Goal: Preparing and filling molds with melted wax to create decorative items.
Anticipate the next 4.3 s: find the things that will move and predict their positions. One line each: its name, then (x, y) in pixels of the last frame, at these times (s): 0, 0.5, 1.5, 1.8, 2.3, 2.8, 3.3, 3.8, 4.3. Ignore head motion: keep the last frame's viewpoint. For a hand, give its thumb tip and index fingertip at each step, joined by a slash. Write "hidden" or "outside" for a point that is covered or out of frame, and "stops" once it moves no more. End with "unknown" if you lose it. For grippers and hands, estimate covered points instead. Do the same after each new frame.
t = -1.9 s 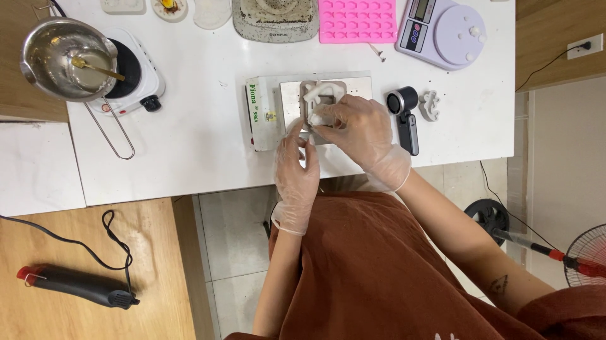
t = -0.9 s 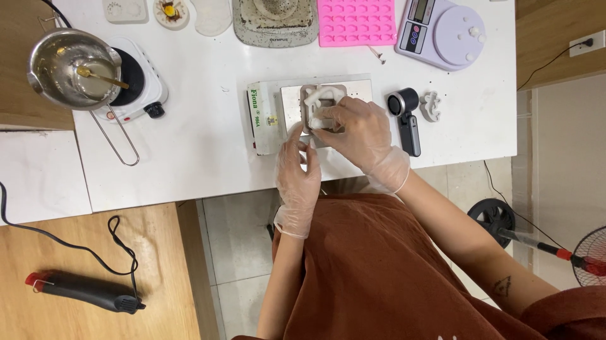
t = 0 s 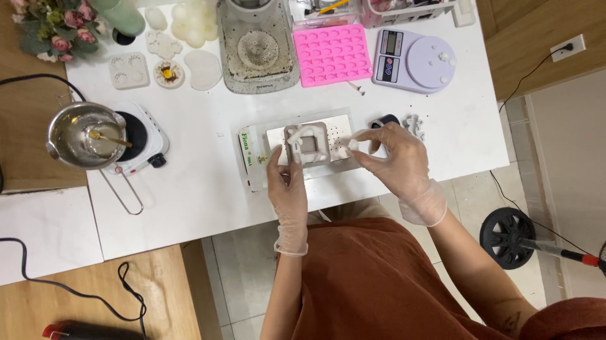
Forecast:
small white wax flower: (353, 144) (394, 130) (420, 68) (424, 55) (447, 50) (460, 60) (332, 122) stops
left hand: (297, 163)/(278, 147) (298, 154)/(279, 143) (287, 164)/(266, 150) (275, 167)/(256, 153) (269, 164)/(263, 149) (242, 192)/(236, 177) (254, 195)/(249, 185) (231, 209)/(225, 199) (229, 212)/(223, 202)
right hand: (354, 153)/(359, 139) (393, 139)/(400, 127) (413, 72)/(422, 71) (424, 62)/(432, 57) (445, 52)/(451, 50) (460, 59)/(459, 60) (333, 120)/(333, 123) (329, 125)/(331, 129) (328, 123)/(331, 127)

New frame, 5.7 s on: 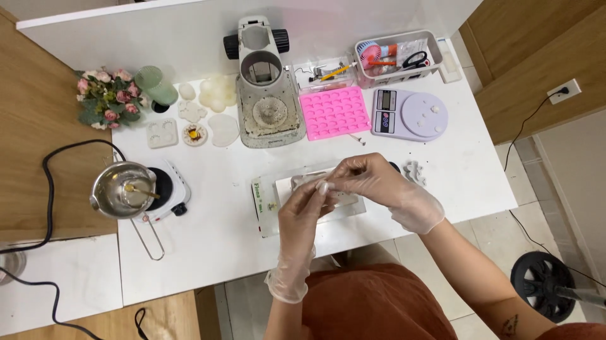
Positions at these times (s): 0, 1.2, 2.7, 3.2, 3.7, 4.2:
small white wax flower: (323, 187) (281, 145) (348, 219) (181, 245) (156, 206) (135, 202)
yellow-handled sculpting tool: (334, 73) (329, 71) (450, 259) (224, 235) (169, 199) (159, 197)
left hand: (322, 189)/(326, 180) (277, 146)/(276, 137) (337, 229)/(333, 197) (170, 256)/(170, 233) (145, 213)/(152, 196) (125, 210)/(131, 193)
right hand: (334, 184)/(334, 184) (334, 66)/(342, 70) (448, 223)/(422, 224) (214, 230)/(217, 225) (169, 195)/(177, 197) (159, 188)/(161, 187)

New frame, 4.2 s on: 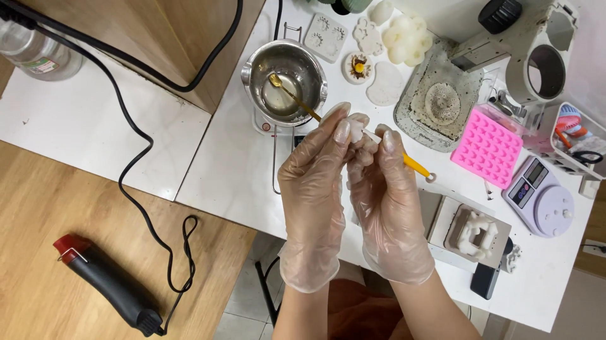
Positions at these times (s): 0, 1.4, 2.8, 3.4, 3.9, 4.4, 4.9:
small white wax flower: (353, 130) (289, 99) (291, 92) (265, 170) (221, 202) hidden hidden
yellow-handled sculpting tool: (402, 158) (354, 114) (367, 133) (510, 105) (487, 90) (509, 99) (509, 99)
long gold spoon: (295, 98) (295, 98) (295, 98) (295, 98) (295, 98) (295, 98) (272, 92)
steel melting pot with wire handle: (285, 82) (285, 82) (285, 82) (285, 82) (285, 82) (285, 82) (252, 81)
left hand: (343, 134)/(343, 109) (282, 102)/(281, 79) (282, 99)/(281, 80) (251, 162)/(262, 146) (202, 186)/(215, 178) (229, 151)/(251, 150) (265, 161)/(275, 162)
right hand: (394, 139)/(380, 132) (332, 97)/(319, 97) (345, 114)/(347, 123) (501, 92)/(496, 103) (502, 92)/(493, 94) (469, 168)/(457, 151) (289, 108)/(286, 96)

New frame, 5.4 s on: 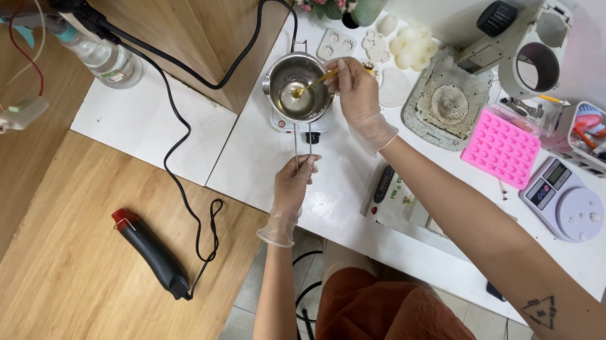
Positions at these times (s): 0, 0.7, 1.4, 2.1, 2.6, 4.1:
long gold spoon: (324, 77) (345, 85) (569, 218) (541, 245) (540, 246) (349, 110)
steel melting pot with wire handle: (299, 88) (303, 89) (327, 95) stops
left hand: (311, 160)/(317, 159) (315, 162)/(322, 161) (321, 157)/(323, 161) (270, 183)/(273, 182) (274, 191)/(278, 187) (294, 202)/(315, 177)
right hand: (339, 62)/(329, 68) (375, 65)/(360, 73) outside/(590, 218) (576, 249)/(549, 243) (574, 248)/(546, 242) (367, 109)/(356, 108)

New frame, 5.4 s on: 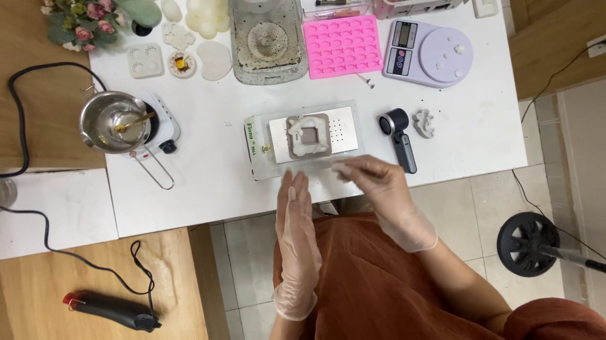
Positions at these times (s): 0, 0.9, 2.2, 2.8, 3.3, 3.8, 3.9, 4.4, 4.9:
small white wax flower: (338, 169) (322, 126) (320, 127) (320, 127) (320, 127) (320, 127) (320, 127) (320, 127) hidden
left hand: (290, 198)/(291, 171) (304, 163)/(278, 138) (300, 169)/(275, 146) (300, 169)/(275, 147) (298, 170)/(273, 148) (296, 168)/(271, 148) (296, 168)/(270, 148) (292, 174)/(265, 154) (291, 178)/(266, 156)
right hand: (345, 174)/(338, 163) (330, 130)/(333, 129) (341, 155)/(351, 156) (333, 169)/(348, 164) (334, 159)/(341, 156) (336, 154)/(337, 148) (336, 153)/(330, 130) stops

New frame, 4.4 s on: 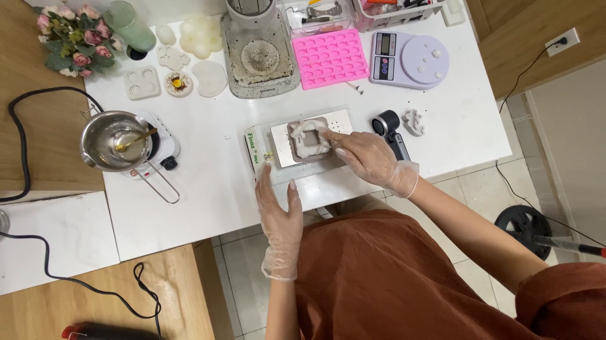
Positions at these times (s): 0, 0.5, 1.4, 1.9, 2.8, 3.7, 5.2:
small white wax flower: (437, 53) (437, 53) (437, 53) (437, 53) (430, 44) (330, 132) (279, 138)
left hand: (293, 183)/(265, 166) (293, 188)/(267, 168) (296, 188)/(270, 167) (283, 196)/(260, 179) (282, 170)/(261, 151) (279, 174)/(257, 160) (278, 157)/(275, 152)
right hand: (337, 152)/(325, 130) (334, 155)/(325, 135) (336, 152)/(326, 133) (412, 110)/(414, 101) (434, 50)/(434, 48) (331, 137)/(333, 123) (289, 154)/(292, 139)

